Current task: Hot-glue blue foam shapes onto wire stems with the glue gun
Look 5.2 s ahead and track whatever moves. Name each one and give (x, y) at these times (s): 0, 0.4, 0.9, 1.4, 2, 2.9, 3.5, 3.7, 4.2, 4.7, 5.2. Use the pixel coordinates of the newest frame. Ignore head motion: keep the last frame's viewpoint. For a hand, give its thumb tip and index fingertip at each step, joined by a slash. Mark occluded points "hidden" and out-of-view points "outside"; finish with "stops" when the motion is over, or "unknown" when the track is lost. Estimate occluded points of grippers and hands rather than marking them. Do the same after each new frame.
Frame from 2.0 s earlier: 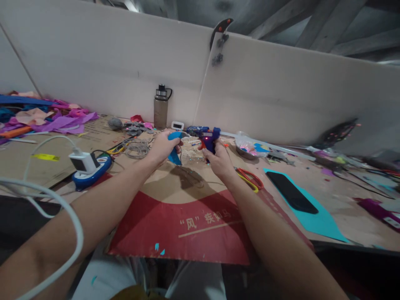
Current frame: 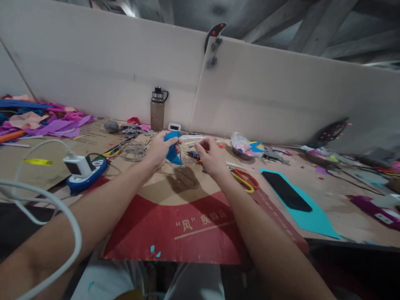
blue foam crescent: (172, 148) (174, 150) (175, 152) (175, 154) (183, 153) (186, 149) (189, 139) (187, 138) (186, 135) (171, 125) (149, 116)
dark blue hot glue gun: (194, 156) (194, 156) (194, 156) (194, 156) (194, 156) (194, 156) (194, 156) (194, 156) (194, 156) (199, 157) (202, 158)
thin grey-brown twine: (191, 173) (190, 177) (192, 180) (191, 181) (205, 183) (209, 182) (206, 181) (205, 182) (203, 182) (190, 167) (173, 168)
left hand: (180, 139)/(175, 137) (182, 142)/(180, 139) (184, 142)/(181, 142) (184, 147)/(182, 146) (191, 154)/(190, 155) (191, 154)/(191, 153) (182, 137)/(180, 140) (192, 142)/(189, 149) (195, 150)/(191, 148) (181, 138)/(178, 138) (164, 128)/(160, 129)
right hand: (196, 144)/(200, 147) (179, 150)/(184, 148) (189, 147)/(191, 148) (188, 151)/(184, 152) (199, 142)/(197, 143) (195, 146)/(199, 151) (196, 148)/(199, 149) (196, 150)/(197, 151) (197, 149)/(197, 150) (190, 155)/(189, 155) (204, 155)/(208, 162)

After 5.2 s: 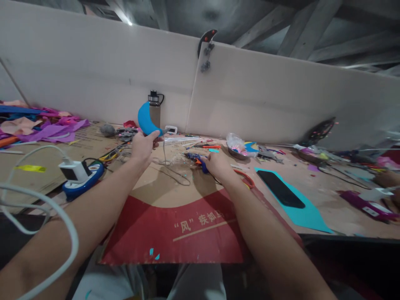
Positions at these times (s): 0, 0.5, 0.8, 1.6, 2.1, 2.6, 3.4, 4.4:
blue foam crescent: (146, 120) (152, 126) (152, 127) (152, 129) (153, 129) (157, 130) stops
dark blue hot glue gun: (199, 160) (199, 148) (204, 140) (192, 146) (190, 146) (193, 146) hidden (192, 145)
left hand: (160, 131)/(156, 133) (165, 138)/(162, 138) (165, 138)/(162, 138) (165, 138)/(163, 139) (167, 139)/(165, 139) (170, 141)/(167, 141) stops
right hand: (201, 157)/(205, 163) (199, 158)/(199, 155) (198, 154)/(196, 147) (187, 157)/(188, 154) (187, 156)/(188, 152) (188, 156)/(189, 149) unknown

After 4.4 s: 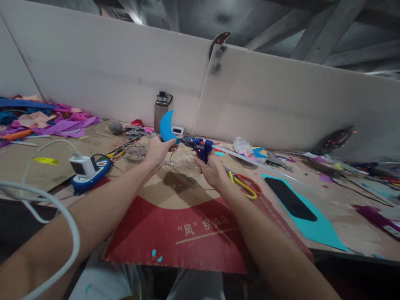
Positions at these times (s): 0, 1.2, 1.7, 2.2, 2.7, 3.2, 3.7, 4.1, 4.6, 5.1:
blue foam crescent: (166, 127) (162, 125) (168, 126) (172, 129) (174, 130) (185, 138) (188, 139) (188, 137) (188, 138) (197, 160)
dark blue hot glue gun: (200, 147) (199, 147) (201, 146) (202, 159) (203, 161) (204, 163) stops
thin grey-brown twine: (171, 166) (171, 165) (172, 166) (178, 174) (187, 173) (198, 184) (215, 181) (219, 182) (209, 180) (207, 181)
left hand: (178, 139)/(175, 140) (175, 137)/(172, 138) (178, 139)/(175, 139) (184, 142)/(181, 141) (184, 144)/(182, 144) (191, 152)/(189, 152) (195, 154)/(191, 157) (197, 153)/(195, 151) (192, 148)/(194, 148) (200, 150)/(197, 150)
right hand: (195, 157)/(196, 154) (194, 158)/(196, 153) (196, 157)/(198, 153) (201, 158)/(208, 162) (187, 155)/(190, 154) (197, 150)/(194, 151) (199, 149)/(199, 152) (202, 153)/(202, 151) (200, 149)/(197, 145) (204, 145)/(204, 149)

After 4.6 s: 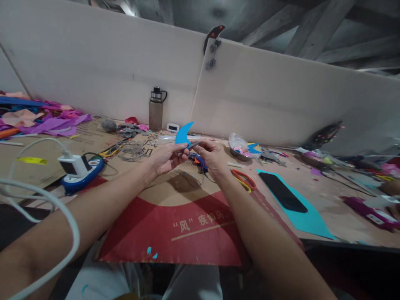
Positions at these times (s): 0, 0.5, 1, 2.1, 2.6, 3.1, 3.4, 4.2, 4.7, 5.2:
blue foam crescent: (182, 135) (192, 157) (179, 155) (135, 129) (163, 143) (177, 160) (176, 162) (170, 152) (165, 148) (162, 147)
dark blue hot glue gun: (198, 161) (198, 161) (198, 161) (198, 161) (198, 161) hidden hidden (196, 156) (198, 154) (207, 135)
thin grey-brown twine: (203, 177) (202, 178) (200, 180) (169, 137) (170, 192) (179, 199) (178, 198) (173, 195) stops
left hand: (186, 145)/(189, 146) (194, 147)/(191, 147) (189, 145)/(187, 141) (137, 116)/(133, 117) (173, 134)/(169, 135) (188, 153)/(186, 156) (189, 156)/(187, 160) (180, 143)/(176, 146) (173, 141)/(170, 142) (170, 139)/(167, 140)
right hand: (194, 146)/(191, 142) (198, 142)/(198, 146) (191, 147)/(188, 147) (207, 149)/(196, 156) (195, 147)/(191, 150) (192, 147)/(192, 151) (191, 148)/(191, 153) (202, 150)/(204, 157) (200, 161)/(200, 161) (201, 152)/(202, 143)

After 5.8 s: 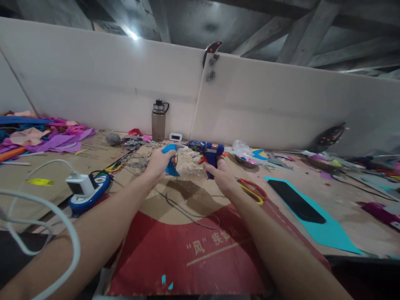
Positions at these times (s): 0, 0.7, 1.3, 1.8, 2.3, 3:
dark blue hot glue gun: (210, 152) (208, 164) (200, 172) stops
left hand: (178, 154)/(175, 156) (172, 146)/(168, 146) stops
right hand: (205, 162)/(202, 159) (203, 167)/(204, 171) (201, 156)/(200, 158) (184, 161)/(187, 157) (186, 160)/(190, 167) (227, 170)/(227, 174)

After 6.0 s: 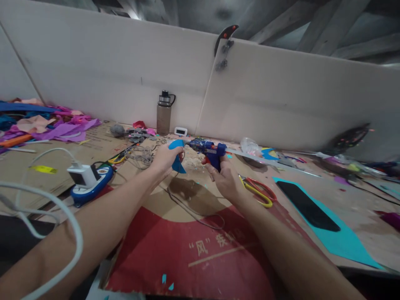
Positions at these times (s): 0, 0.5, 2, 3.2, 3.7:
long translucent glue stick: (262, 162) (262, 166) (273, 173) stops

